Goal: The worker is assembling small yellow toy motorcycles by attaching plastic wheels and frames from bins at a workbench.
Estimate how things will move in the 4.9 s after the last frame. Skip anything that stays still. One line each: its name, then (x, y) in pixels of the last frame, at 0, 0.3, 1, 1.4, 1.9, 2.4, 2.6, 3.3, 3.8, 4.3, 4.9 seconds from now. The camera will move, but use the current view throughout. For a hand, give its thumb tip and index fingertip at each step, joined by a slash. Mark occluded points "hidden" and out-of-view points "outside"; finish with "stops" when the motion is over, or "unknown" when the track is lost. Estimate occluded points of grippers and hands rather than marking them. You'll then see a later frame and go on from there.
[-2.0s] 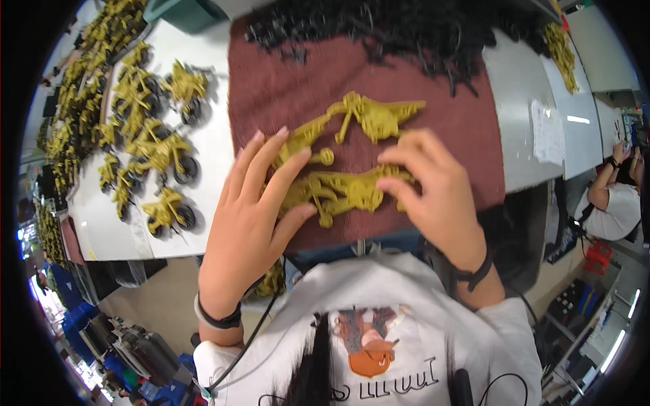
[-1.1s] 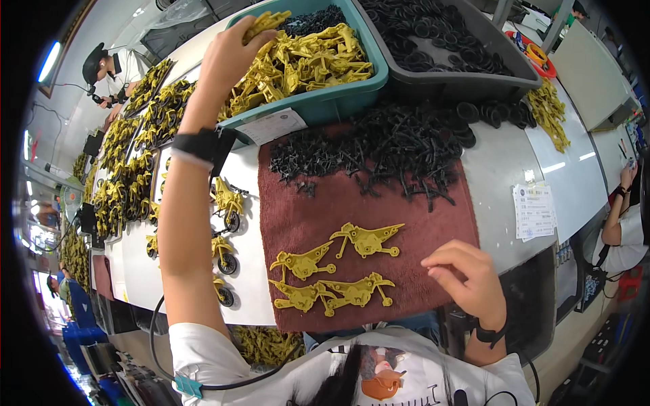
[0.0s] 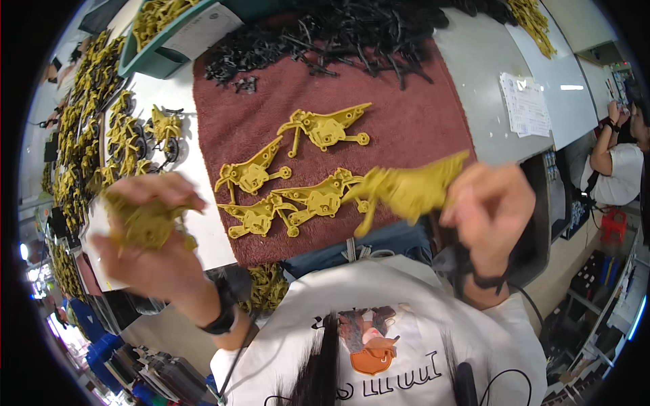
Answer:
yellow motorcycle frame half: (411, 190) (420, 114) (410, 107) stops
yellow motorcycle frame half: (147, 221) (233, 198) (418, 171) (384, 171) stops
yellow motorcycle frame half: hidden hidden hidden hidden hidden (370, 120) (396, 188) (467, 103) stops
yellow motorcycle frame half: hidden hidden hidden hidden hidden (360, 142) (378, 198) (269, 198) (425, 186) (455, 150) (459, 150)
left hand: (119, 220)/(165, 183) (203, 227)/(210, 186) (360, 183)/(348, 124) (325, 179)/(300, 115) outside (420, 191)/(358, 98) (407, 243)/(384, 187) (259, 228)/(263, 185) (407, 205)/(407, 176) (405, 175)/(405, 121) (345, 231)/(356, 231)
right hand: (451, 201)/(465, 191) (449, 135)/(449, 126) (433, 166)/(439, 142) (403, 168)/(407, 137) (432, 160)/(432, 135) (399, 254)/(433, 161) (370, 278)/(396, 228) (489, 112)/(487, 106) (455, 172)/(453, 145) (481, 138)/(487, 127) (495, 27)/(496, 17)

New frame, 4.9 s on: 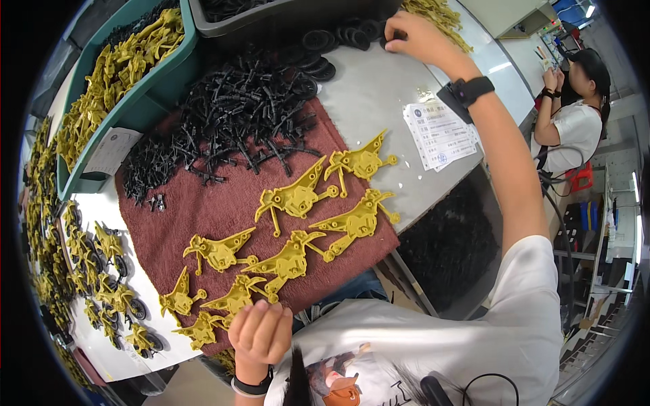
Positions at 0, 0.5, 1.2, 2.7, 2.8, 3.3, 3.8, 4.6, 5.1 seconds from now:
stack of black wheels: (394, 36) (405, 54) (416, 28) (407, 30) (392, 19) (399, 45) (376, 28) (365, 44) (431, 204)
left hand: (279, 314)/(287, 314) (288, 331)/(298, 334) (289, 333)/(300, 337) (290, 330)/(299, 333) (289, 330)/(299, 334) (290, 330)/(297, 331) stops
right hand: (394, 47)/(394, 35) (408, 73)/(404, 58) (411, 47)/(404, 32) (394, 40)/(397, 28) (381, 28)/(385, 15) (392, 52)/(390, 35) (365, 45)/(362, 24) (372, 53)/(364, 31) (423, 225)/(407, 190)

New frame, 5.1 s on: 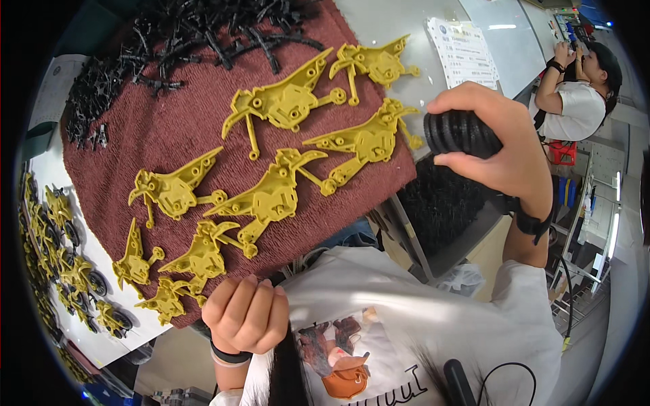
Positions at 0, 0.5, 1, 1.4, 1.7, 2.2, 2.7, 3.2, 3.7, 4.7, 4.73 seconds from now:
yellow motorcycle frame half: (204, 254) (204, 254) (204, 254) (204, 254) (204, 254) (204, 254) (204, 254) (204, 254) (187, 263) hidden hidden
yellow motorcycle frame half: (272, 195) (272, 195) (281, 188) (270, 191) (262, 199) stops
stack of black wheels: (462, 133) (451, 142) (363, 189) (358, 190) (342, 207) (328, 200) (285, 246) (275, 254) (237, 278) (180, 316) (180, 318)
black spoked wheel: hidden hidden hidden hidden (320, 206) (310, 197) (312, 199) (314, 201) stops
black spoked wheel: hidden hidden hidden hidden hidden hidden (263, 245) (236, 245) hidden hidden hidden
left hand: (272, 291)/(280, 292) (269, 288)/(278, 289) (280, 236)/(299, 195) (275, 243)/(283, 205) (250, 260)/(239, 228) (243, 254)/(234, 227) (236, 262)/(212, 237) (221, 284)/(181, 259) (195, 291)/(175, 278) (178, 302)/(153, 296) (177, 304)/(151, 297)
right hand: (446, 158)/(435, 110) (436, 167)/(431, 119) (365, 213)/(340, 177) (366, 213)/(336, 174) (334, 235)/(303, 187) (326, 233)/(300, 182) (284, 275)/(244, 231) (269, 278)/(234, 247) (250, 309)/(200, 272) (192, 332)/(155, 306) (191, 333)/(154, 308)

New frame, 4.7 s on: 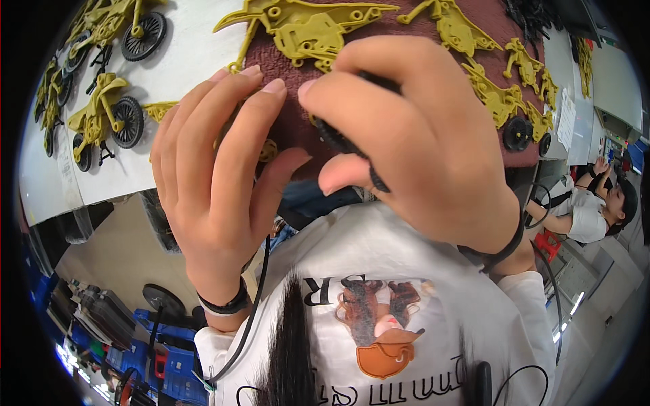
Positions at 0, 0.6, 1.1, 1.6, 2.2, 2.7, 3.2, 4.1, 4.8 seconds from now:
yellow motorcycle frame half: (160, 113) (160, 113) (160, 113) (160, 113) (160, 113) (160, 113) (204, 119) (212, 113) (204, 112)
stack of black wheels: (355, 140) (479, 134) (585, 93) (603, 86) hidden hidden hidden hidden hidden
black spoked wheel: (338, 135) (321, 115) stops
black spoked wheel: hidden hidden hidden hidden hidden hidden (268, 174) (275, 133) (293, 134)
left hand: (264, 144)/(265, 91) (210, 201)/(154, 125) (212, 234)/(187, 173) (195, 226)/(172, 160) (187, 228)/(172, 168) (138, 215)/(124, 175) (190, 158)/(159, 124) (216, 156)/(199, 131) (225, 141)/(211, 125)
right hand: (316, 187)/(306, 95) (410, 278)/(423, 71) (615, 81)/(604, 74) (621, 80)/(601, 69) (569, 23)/(560, 19) (606, 55)/(589, 40) (263, 179)/(184, 149) (289, 170)/(267, 101) (316, 159)/(266, 87)

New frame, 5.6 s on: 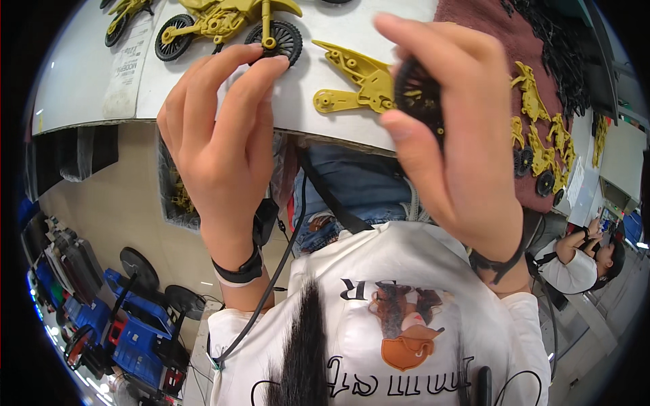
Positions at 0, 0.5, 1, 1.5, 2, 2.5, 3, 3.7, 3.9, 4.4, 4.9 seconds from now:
black spoked wheel: (418, 93) (319, 104) (327, 94) stops
black toy handlebar: hidden hidden hidden hidden hidden (564, 139) (548, 151) (551, 140) (543, 122) (521, 110) (513, 107)
small black kickstand: hidden hidden hidden hidden hidden (503, 180) (460, 178) (468, 152) hidden hidden hidden
left hand: (260, 88)/(275, 62) (257, 93)/(267, 69) (192, 76)/(194, 39) outside (507, 12)/(518, 4) (501, 185)/(523, 162) (465, 183)/(465, 172) (467, 160)/(459, 177) (469, 160)/(461, 175) (463, 167)/(464, 176) (468, 164)/(465, 179)
right hand: (390, 112)/(380, 28) (315, 142)/(312, 82) (589, 121)/(596, 98) (530, 52)/(536, 46) (536, 69)/(541, 62) (560, 146)/(559, 136) (546, 158)/(551, 147) (550, 151)/(550, 133) (540, 135)/(541, 110) (527, 121)/(530, 111) (514, 113)/(520, 102)

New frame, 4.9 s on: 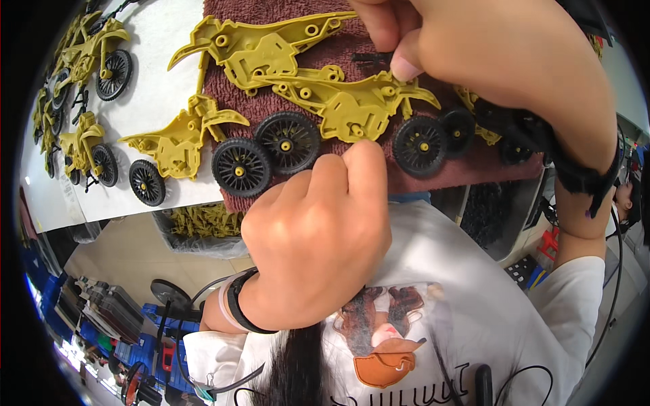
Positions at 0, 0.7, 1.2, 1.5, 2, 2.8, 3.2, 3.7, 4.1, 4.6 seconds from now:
yellow motorcycle frame half: (355, 108) (355, 108) hidden hidden hidden (369, 144) (410, 160) (420, 192) (491, 108) (504, 198)
yellow motorcycle frame half: hidden (473, 18) (359, 120) (363, 108) (353, 109) (360, 164) (390, 172) (394, 199) (449, 115) (480, 224)
black spoked wheel: (420, 146) (420, 146) (420, 146) (420, 146) hidden hidden hidden hidden (432, 184) hidden
black spoked wheel: (287, 143) (287, 143) hidden hidden hidden (247, 186) (270, 146) (309, 88) (346, 44) (507, 212)
black toy handlebar: (376, 58) (393, 57) (393, 57) (393, 57) (393, 57) (475, 140) (492, 187) (510, 200) (530, 137) hidden
small black kickstand: hidden (363, 164) hidden hidden hidden hidden hidden hidden (395, 167) (396, 221)
left hand: (353, 159)/(342, 186) (285, 175)/(263, 166) (297, 160)/(332, 78) (303, 144)/(331, 72) (309, 148)/(327, 81) (366, 200)/(318, 119) (397, 227)/(344, 126) (422, 249)/(388, 150) (434, 226)/(379, 112) (413, 216)/(409, 172)
right hand: (385, 65)/(395, 42) outside (420, 171)/(411, 120) (415, 120)/(409, 80) (401, 130)/(403, 96) (426, 226)/(459, 98) (438, 238)/(472, 129) (453, 254)/(483, 140) (506, 189)/(497, 87) (429, 236)/(463, 161)

